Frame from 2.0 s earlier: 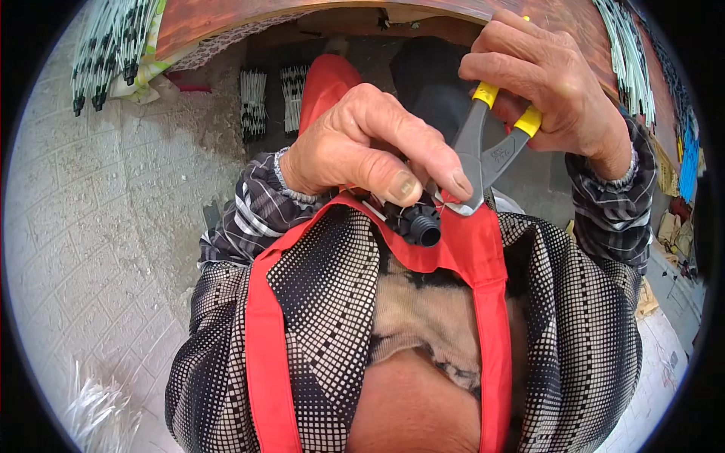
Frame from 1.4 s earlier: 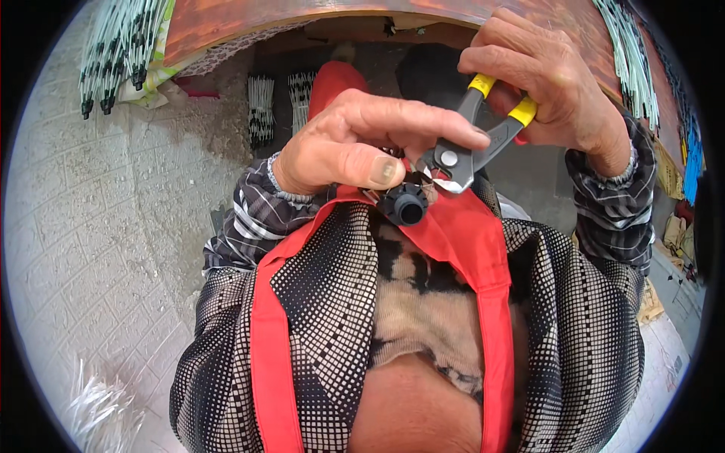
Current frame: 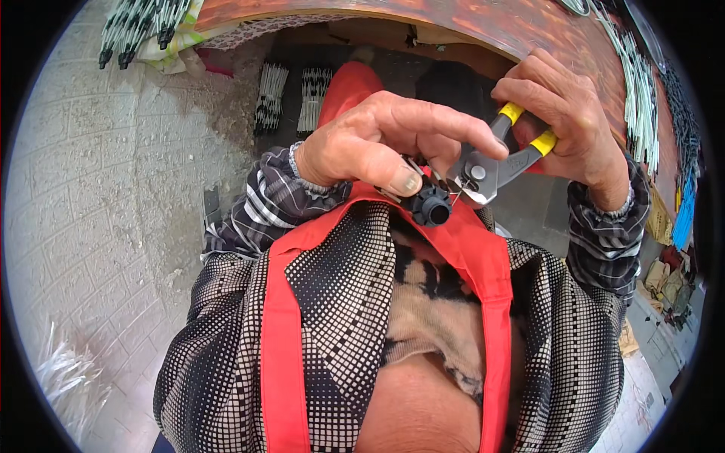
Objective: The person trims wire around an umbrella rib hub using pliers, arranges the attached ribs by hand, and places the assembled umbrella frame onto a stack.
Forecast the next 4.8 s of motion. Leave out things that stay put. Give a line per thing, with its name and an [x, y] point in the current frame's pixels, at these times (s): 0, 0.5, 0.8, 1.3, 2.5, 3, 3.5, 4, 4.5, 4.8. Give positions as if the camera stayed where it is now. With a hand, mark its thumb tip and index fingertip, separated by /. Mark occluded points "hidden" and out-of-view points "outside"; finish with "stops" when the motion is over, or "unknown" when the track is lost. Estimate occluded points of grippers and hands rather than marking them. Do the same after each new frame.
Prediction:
yellow-handled pliers: [514, 144] [505, 123] [486, 116] [484, 135] [487, 143] [477, 131] [484, 147] [482, 132] [476, 133] [471, 129]
umbrella rib frame with black hub: [425, 195] [416, 172] [390, 156] [375, 157] [388, 159] [384, 144] [393, 148] [413, 170] [411, 169] [404, 159]
left hand: [409, 196]/[479, 148] [438, 267]/[471, 98] [440, 209]/[443, 89] [429, 178]/[446, 108] [439, 206]/[453, 121] [461, 196]/[441, 99] [459, 209]/[446, 110] [371, 157]/[455, 98] [370, 149]/[446, 106] [345, 116]/[437, 102]
right hand: [528, 125]/[509, 97] [528, 107]/[510, 80] [516, 132]/[501, 90] [517, 160]/[500, 93] [529, 171]/[534, 102] [513, 176]/[507, 115] [518, 178]/[509, 127] [521, 115]/[528, 101] [506, 148]/[522, 138] [509, 161]/[493, 122]

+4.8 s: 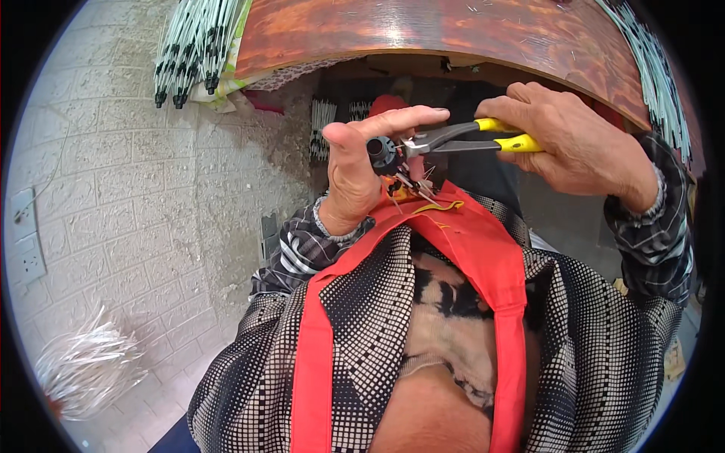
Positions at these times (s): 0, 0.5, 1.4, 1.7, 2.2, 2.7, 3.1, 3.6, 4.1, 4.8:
yellow-handled pliers: [476, 137] [480, 132] [470, 125] [469, 114] [460, 118] [466, 111] [458, 98] [446, 94] [427, 116] [456, 92]
umbrella rib frame with black hub: [394, 168] [395, 168] [392, 167] [393, 168] [388, 168] [388, 168] [385, 164] [360, 148] [373, 134] [379, 145]
left hand: [315, 136]/[435, 116] [314, 132]/[438, 116] [306, 127]/[428, 99] [318, 123]/[433, 101] [303, 111]/[418, 92] [304, 107]/[416, 87] [300, 99]/[416, 79] [225, 97]/[350, 34] [374, 121]/[340, 37] [397, 133]/[382, 102]
right hand: [520, 163]/[496, 125] [535, 128]/[501, 77] [503, 112]/[507, 97] [499, 94]/[502, 78] [480, 105]/[494, 95] [503, 94]/[508, 81] [498, 68]/[507, 60] [417, 143]/[439, 123] [397, 164]/[404, 147] [435, 128]/[442, 125]

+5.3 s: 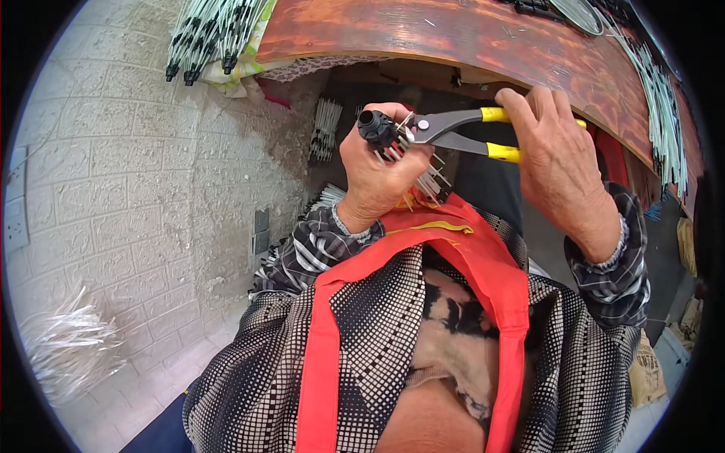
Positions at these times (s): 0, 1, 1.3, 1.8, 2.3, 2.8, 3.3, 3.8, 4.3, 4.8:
yellow-handled pliers: [478, 131] [415, 82] [435, 76] [424, 103] [470, 83] [480, 122] [475, 119] [488, 131] [504, 181] [498, 164]
umbrella rib frame with black hub: [402, 153] [403, 161] [404, 159] [409, 154] [408, 161] [407, 152] [407, 154] [404, 160] [400, 174] [399, 170]
left hand: [425, 146]/[410, 120] [434, 158]/[417, 113] [430, 157]/[418, 110] [430, 147]/[410, 97] [430, 159]/[416, 119] [427, 143]/[411, 106] [431, 149]/[416, 110] [425, 158]/[416, 117] [440, 189]/[435, 130] [456, 201]/[442, 133]
right hand: [534, 141]/[511, 99] [419, 148]/[416, 115] [416, 137]/[418, 125] [428, 122]/[434, 107] [464, 143]/[457, 127] [535, 142]/[508, 91] [532, 129]/[499, 73] [529, 124]/[525, 99] [549, 249]/[526, 209] [545, 200]/[519, 143]

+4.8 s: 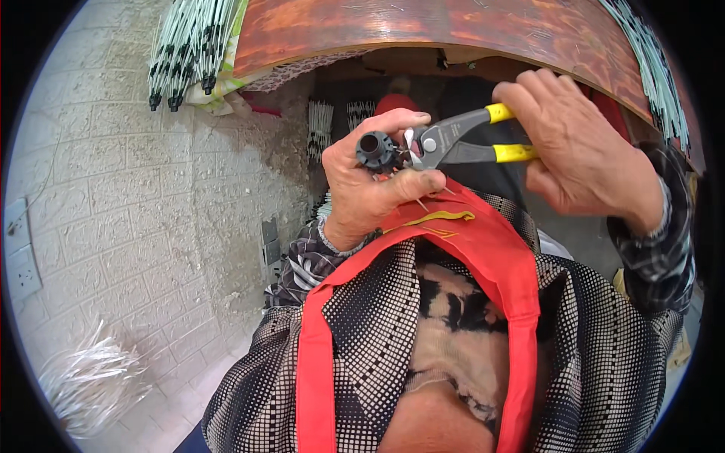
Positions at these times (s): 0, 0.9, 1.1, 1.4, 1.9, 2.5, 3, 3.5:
yellow-handled pliers: [485, 136] [491, 153] [484, 134] [492, 146] [489, 127] [483, 129] [504, 170] [491, 156]
umbrella rib frame with black hub: [383, 159] [386, 161] [379, 157] [383, 159] [377, 161] [386, 160] [399, 173] [416, 175]
left hand: [446, 180]/[419, 114] [445, 186]/[421, 121] [439, 176]/[413, 115] [442, 183]/[414, 115] [445, 182]/[411, 108] [441, 179]/[410, 113] [457, 215]/[434, 132] [412, 199]/[434, 134]
right hand: [540, 165]/[501, 111] [533, 208]/[510, 163] [525, 141]/[514, 76] [540, 171]/[516, 107] [547, 141]/[548, 72] [549, 166]/[536, 79] [579, 243]/[551, 201] [563, 185]/[540, 157]

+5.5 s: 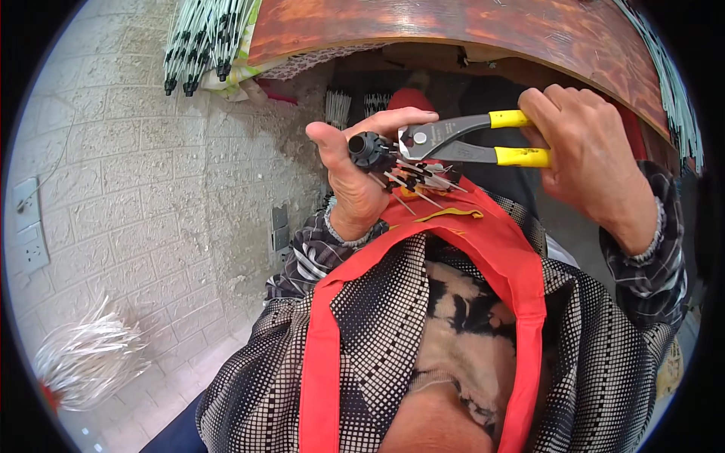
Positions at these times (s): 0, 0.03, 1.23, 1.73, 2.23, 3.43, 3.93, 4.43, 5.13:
yellow-handled pliers: [485, 138] [487, 138] [479, 127] [447, 80] [543, 3] outside stops
umbrella rib frame with black hub: [402, 170] [403, 170] [399, 170] [393, 130] [318, 138] [279, 97] [467, 87] [471, 74] [378, 104]
left hand: [286, 130]/[420, 115] [283, 130]/[424, 116] [274, 131]/[413, 110] [288, 92]/[391, 81] [209, 123]/[305, 71] [73, 174]/[99, 120] [236, 103]/[279, 72] [456, 154]/[421, 83] [377, 139]/[364, 93]
right hand: [539, 139]/[538, 119] [542, 138]/[540, 118] [562, 125]/[550, 101] [524, 86]/[523, 64] [555, 25]/[564, 6] [390, 182]/[384, 158] [464, 104]/[462, 28] [455, 88]/[451, 76] [436, 118]/[433, 67]

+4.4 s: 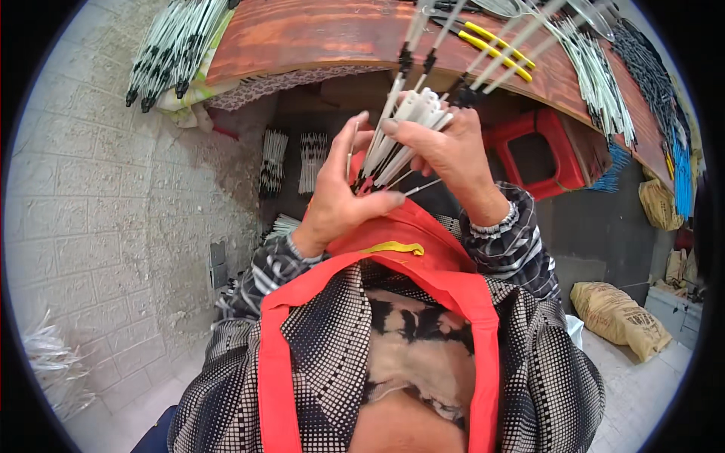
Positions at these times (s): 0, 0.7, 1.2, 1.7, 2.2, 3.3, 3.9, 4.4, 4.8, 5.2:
umbrella rib frame with black hub: [413, 113] [319, 142] [345, 147] [330, 157] [321, 156] [303, 162] [276, 177] [278, 229] [272, 229] [277, 217]
left hand: [393, 193]/[364, 121] [314, 176]/[308, 130] [342, 186]/[331, 155] [331, 180]/[324, 154] [311, 163]/[317, 148] [279, 156]/[279, 132] [252, 167]/[272, 166] [238, 232]/[264, 224] [256, 242]/[277, 223] [279, 216]/[285, 199]
right hand: [395, 126]/[394, 115] [375, 157]/[377, 106] [375, 182]/[334, 146] [374, 177]/[326, 145] [358, 161]/[331, 147] [360, 160]/[356, 110] [370, 182]/[359, 139] [352, 183]/[348, 178] [319, 208]/[318, 198] [312, 214]/[312, 201]

